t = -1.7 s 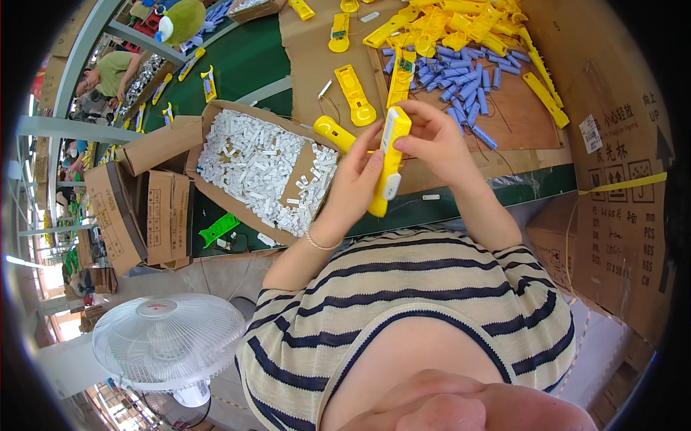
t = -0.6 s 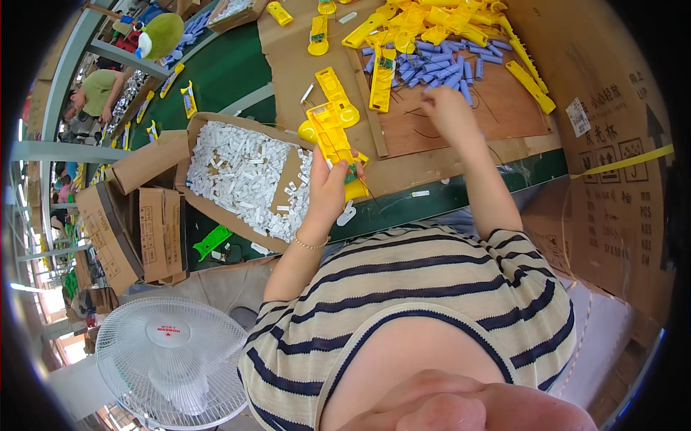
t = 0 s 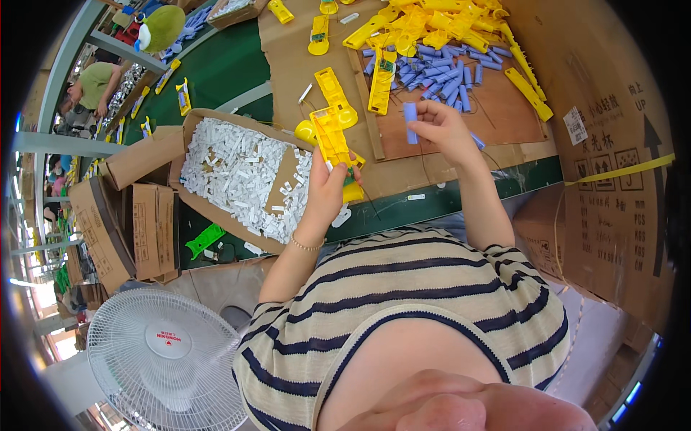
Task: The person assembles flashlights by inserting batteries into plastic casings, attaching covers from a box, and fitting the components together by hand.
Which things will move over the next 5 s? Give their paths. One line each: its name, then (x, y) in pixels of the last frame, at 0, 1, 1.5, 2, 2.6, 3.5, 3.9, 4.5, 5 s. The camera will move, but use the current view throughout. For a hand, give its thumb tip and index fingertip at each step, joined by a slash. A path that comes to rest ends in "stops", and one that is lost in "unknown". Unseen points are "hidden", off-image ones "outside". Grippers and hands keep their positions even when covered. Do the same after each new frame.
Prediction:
yellow flashlight casing: (335, 149) (347, 144) (348, 134) (357, 149) (385, 150) (353, 184) (355, 183) (352, 152) (349, 167)
blue battery with wires: (411, 123) (371, 137) (360, 140) (360, 147) (390, 136) (349, 179) (352, 178) (354, 158) (346, 167)
small white plastic cover: hidden hidden hidden hidden hidden (320, 163) (324, 156) (341, 150) hidden
left hand: (345, 164)/(341, 142) (358, 165)/(351, 137) (366, 164)/(348, 131) (368, 174)/(362, 138) (249, 163)/(248, 157) (324, 175)/(320, 153) (325, 163)/(320, 147) (331, 161)/(327, 138) (329, 150)/(320, 135)
right hand: (412, 123)/(406, 110) (374, 144)/(368, 129) (366, 146)/(362, 126) (364, 144)/(363, 117) (394, 132)/(386, 119) (354, 191)/(343, 161) (354, 189)/(344, 161) (360, 167)/(361, 139) (350, 179)/(352, 154)

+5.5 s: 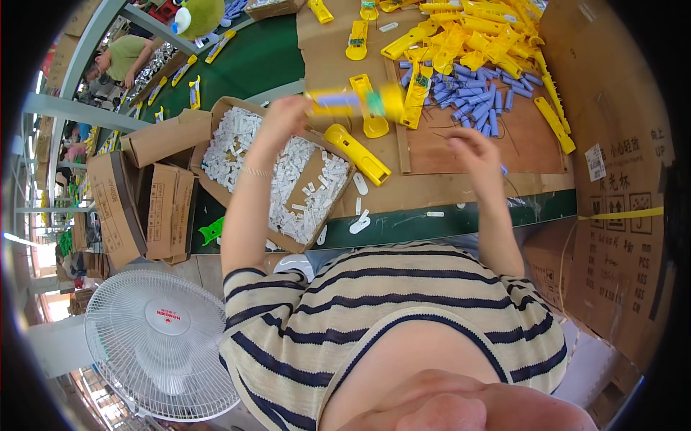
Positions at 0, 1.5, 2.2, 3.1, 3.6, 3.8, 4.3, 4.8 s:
yellow flashlight casing: (354, 103) (226, 79) stops
blue battery with wires: (339, 101) (235, 71) stops
yellow flashlight casing: (356, 40) (356, 40) (369, 16) (373, 101) stops
bunch of yellow casings: hidden hidden outside outside outside outside (390, 11) (397, 40)
left hand: (308, 99)/(311, 108) outside (368, 49)/(364, 38) (390, 53)/(391, 44) outside outside (392, 15)/outside (388, 49)/(390, 17)
right hand: (452, 143)/(449, 133) (504, 203)/(510, 196) (506, 209)/(507, 204) (503, 205)/(503, 202) (497, 213)/(497, 207) (497, 219)/(499, 214) (494, 215)/(495, 211) (499, 211)/(498, 208)

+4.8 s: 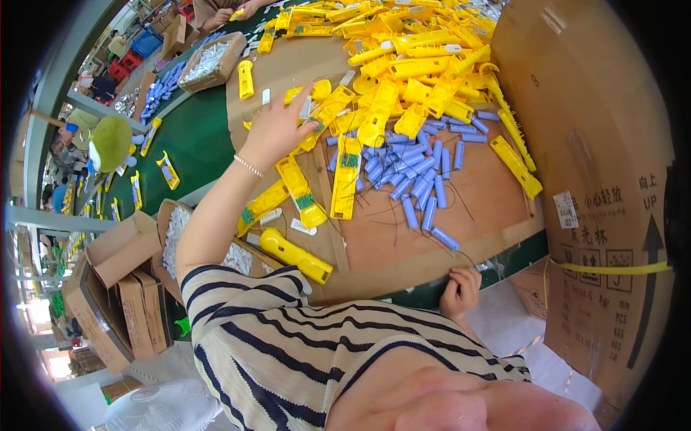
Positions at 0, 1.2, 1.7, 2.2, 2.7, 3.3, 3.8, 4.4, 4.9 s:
yellow flashlight casing: hidden (361, 307) (291, 327) (260, 316) (312, 317) (367, 328) (367, 324) (366, 349) (367, 314)
bunch of yellow casings: (322, 110) (278, 181) stops
left hand: (312, 125)/(309, 85) (341, 328)/(345, 307) (283, 343)/(293, 293) (262, 321)/(261, 299) (302, 319)/(315, 302) (367, 343)/(361, 315) (366, 335)/(354, 312) (365, 335)/(361, 317) (367, 335)/(365, 308)
right hand: (456, 277)/(454, 276) (362, 335)/(380, 279) (373, 330)/(324, 320) (360, 332)/(346, 310) (391, 367)/(370, 363) (386, 328)/(383, 347) (370, 331)/(368, 308) (380, 330)/(367, 316) (371, 325)/(371, 306)

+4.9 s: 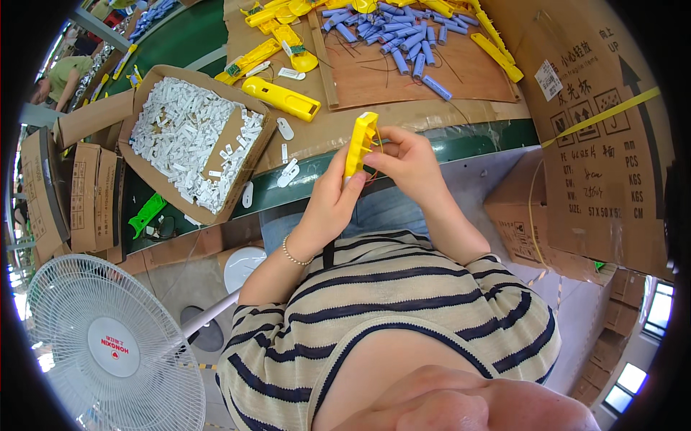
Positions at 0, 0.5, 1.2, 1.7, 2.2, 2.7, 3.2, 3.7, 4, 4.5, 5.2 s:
yellow flashlight casing: (361, 148) (338, 142) (338, 152) (339, 151) (342, 153) (343, 144) (350, 147) (398, 140) (385, 152) (387, 154) (354, 150)
blue battery with wires: (436, 87) (436, 87) (436, 88) (458, 114) (374, 142) (357, 147) (357, 156) (408, 129) (394, 141) (391, 148) (354, 160)
small white plastic cover: hidden hidden hidden hidden hidden hidden hidden hidden hidden (187, 108) (330, 163)
left hand: (362, 175)/(358, 143) (350, 164)/(343, 137) (348, 172)/(346, 147) (348, 167)/(346, 141) (354, 173)/(349, 147) (362, 177)/(350, 147) (358, 184)/(352, 152) (290, 183)/(294, 166) (197, 130)/(197, 124) (190, 109)/(191, 106) (328, 144)/(339, 137)
right hand: (367, 157)/(364, 141) (354, 183)/(360, 180) (438, 95)/(439, 79) (466, 109)/(448, 90) (369, 156)/(373, 156) (354, 160)/(362, 162) (353, 166)/(349, 145) (410, 126)/(398, 107) (392, 139)/(378, 117) (383, 149)/(375, 125) (343, 176)/(337, 137)

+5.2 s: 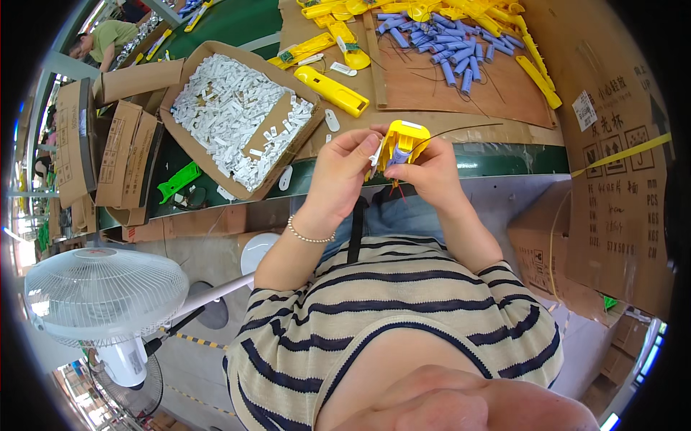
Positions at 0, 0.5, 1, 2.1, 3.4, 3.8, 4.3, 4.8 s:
yellow flashlight casing: (399, 149) (418, 135) (404, 143) (398, 157) (228, 14) (229, 24) (222, 26) (222, 26)
blue battery with wires: (398, 158) (415, 137) (401, 151) (393, 149) (224, 16) (226, 25) (220, 28) (220, 28)
small white plastic cover: (375, 157) (399, 135) (389, 143) hidden hidden hidden hidden hidden
yellow flashlight casing: (348, 45) (348, 45) (348, 45) (348, 45) (348, 45) (348, 45) (350, 48) outside
left hand: (376, 138)/(387, 134) (392, 152)/(388, 140) (383, 142)/(386, 144) (378, 133)/(372, 129) (226, 26)/(224, 32) (232, 35)/(222, 36) (340, 38)/(323, 38) outside
right hand: (385, 171)/(384, 134) (394, 145)/(402, 122) (390, 155)/(395, 126) (378, 158)/(388, 136) (467, 83)/(479, 56) (464, 71)/(480, 52) (448, 74)/(464, 55) (440, 100)/(445, 80)

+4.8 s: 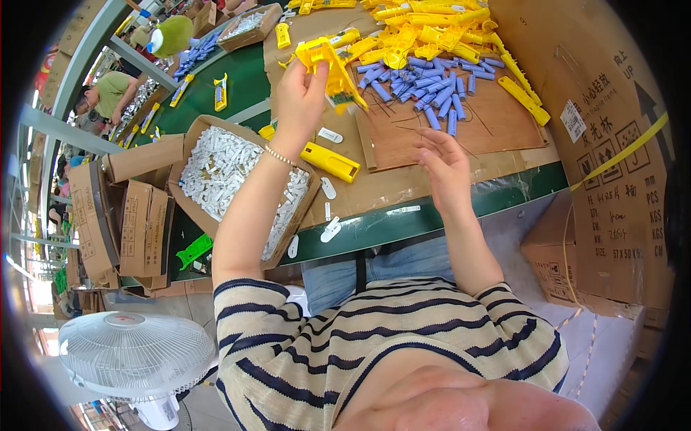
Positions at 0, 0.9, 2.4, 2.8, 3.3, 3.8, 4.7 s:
yellow flashlight casing: (329, 73) (341, 210) (381, 233) (376, 230) (378, 230) (384, 217) (389, 221)
left hand: (322, 66)/(323, 62) (338, 177)/(329, 142) (387, 234)/(386, 194) (386, 242)/(385, 199) (388, 244)/(378, 201) (394, 235)/(377, 189) (401, 235)/(387, 190)
right hand: (425, 153)/(428, 131) (435, 234)/(414, 224) (428, 209)/(425, 230) (415, 215)/(412, 219) (416, 222)/(410, 233) (388, 222)/(385, 185) (397, 210)/(390, 180)

